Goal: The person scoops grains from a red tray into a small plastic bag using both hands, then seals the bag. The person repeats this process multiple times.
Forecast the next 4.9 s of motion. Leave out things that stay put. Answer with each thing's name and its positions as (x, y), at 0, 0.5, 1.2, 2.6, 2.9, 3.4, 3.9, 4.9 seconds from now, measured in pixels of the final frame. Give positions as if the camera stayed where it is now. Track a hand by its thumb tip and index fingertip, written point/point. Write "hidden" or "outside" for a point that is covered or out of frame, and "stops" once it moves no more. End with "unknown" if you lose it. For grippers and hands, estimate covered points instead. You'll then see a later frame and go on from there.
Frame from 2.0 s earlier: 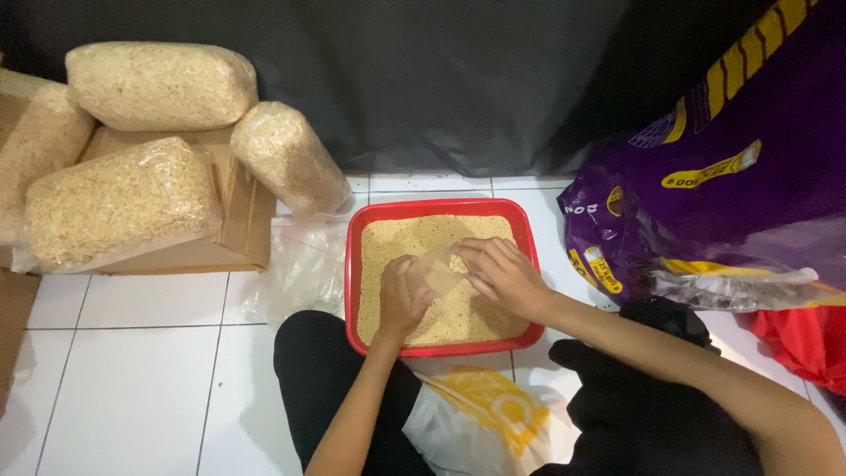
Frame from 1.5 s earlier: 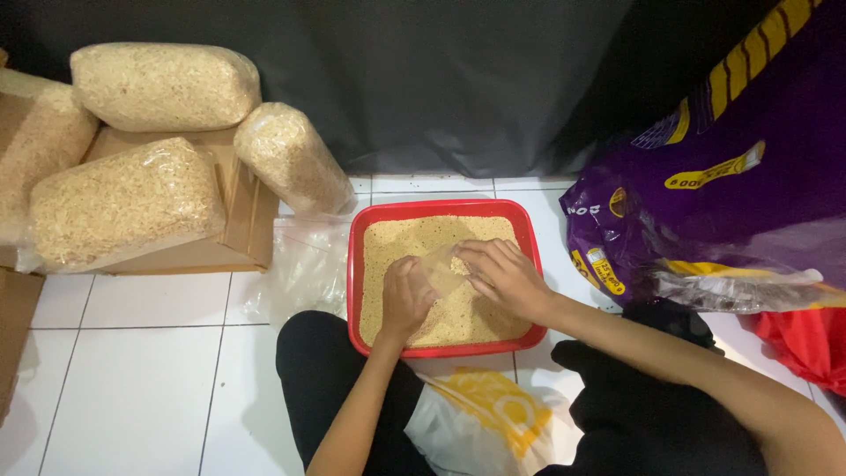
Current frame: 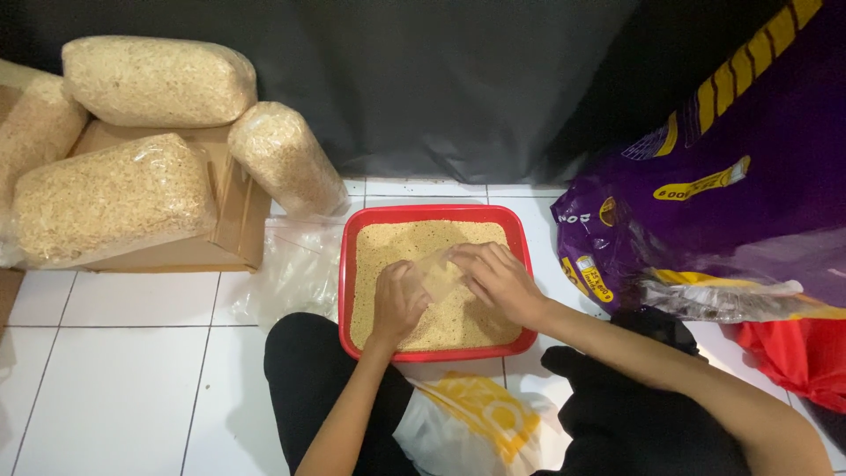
small clear scoop cup: (457, 266) (459, 265) (463, 260) (453, 263) (451, 260) (452, 261) (464, 253) (483, 302)
right hand: (466, 275)/(446, 259) (468, 275)/(449, 260) (471, 267)/(463, 250) (463, 278)/(452, 273) (468, 274)/(446, 268) (469, 270)/(442, 266) (468, 265)/(472, 256) (491, 322)/(487, 312)

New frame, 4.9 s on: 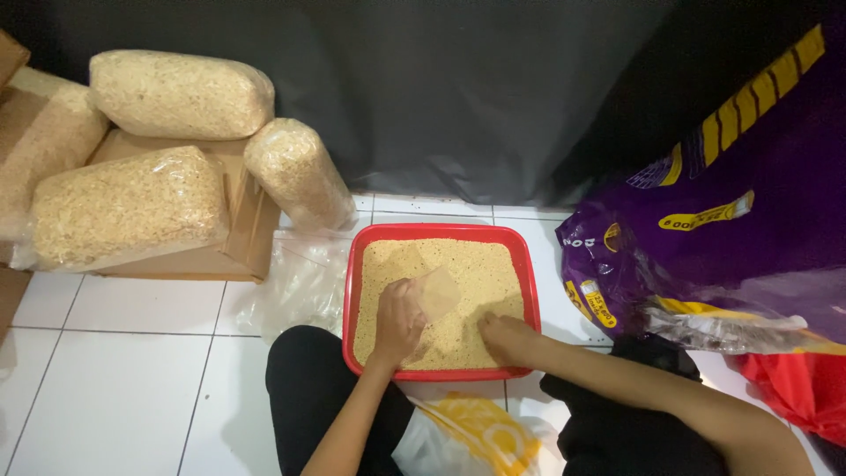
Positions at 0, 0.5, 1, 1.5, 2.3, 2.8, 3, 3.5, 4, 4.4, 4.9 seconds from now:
small clear scoop cup: (486, 325) (482, 327) (480, 324) (477, 322) (478, 273) (472, 285) (472, 284) (471, 288) (469, 271) stops
left hand: (423, 313)/(413, 283) (422, 313)/(411, 283) (423, 311)/(412, 281) (415, 302)/(400, 269) (413, 299)/(402, 265) (413, 298)/(401, 263) (413, 296)/(401, 263) (412, 295)/(403, 262) (423, 300)/(404, 267) stops
right hand: (494, 346)/(490, 335) (500, 354)/(478, 329) (482, 357)/(467, 321) (482, 341)/(471, 310) (473, 297)/(481, 261) (469, 309)/(477, 273) (469, 306)/(476, 269) (470, 311)/(474, 274) (473, 293)/(475, 257) (466, 297)/(465, 261) (468, 297)/(469, 261)

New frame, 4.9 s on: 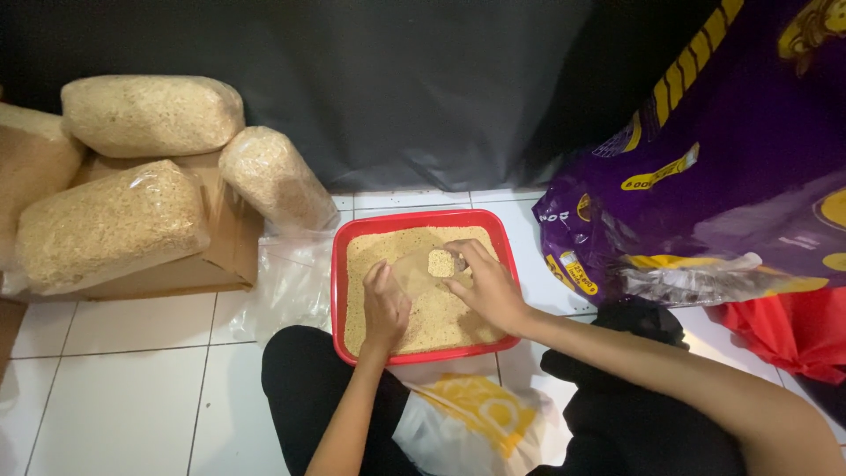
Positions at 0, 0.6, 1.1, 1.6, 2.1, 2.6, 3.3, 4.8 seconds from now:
right hand: (447, 284)/(444, 249) (450, 286)/(445, 252) (444, 284)/(438, 247) (439, 286)/(438, 249) (443, 283)/(440, 249) (440, 286)/(430, 253) (443, 283)/(431, 250) (437, 281)/(427, 255)

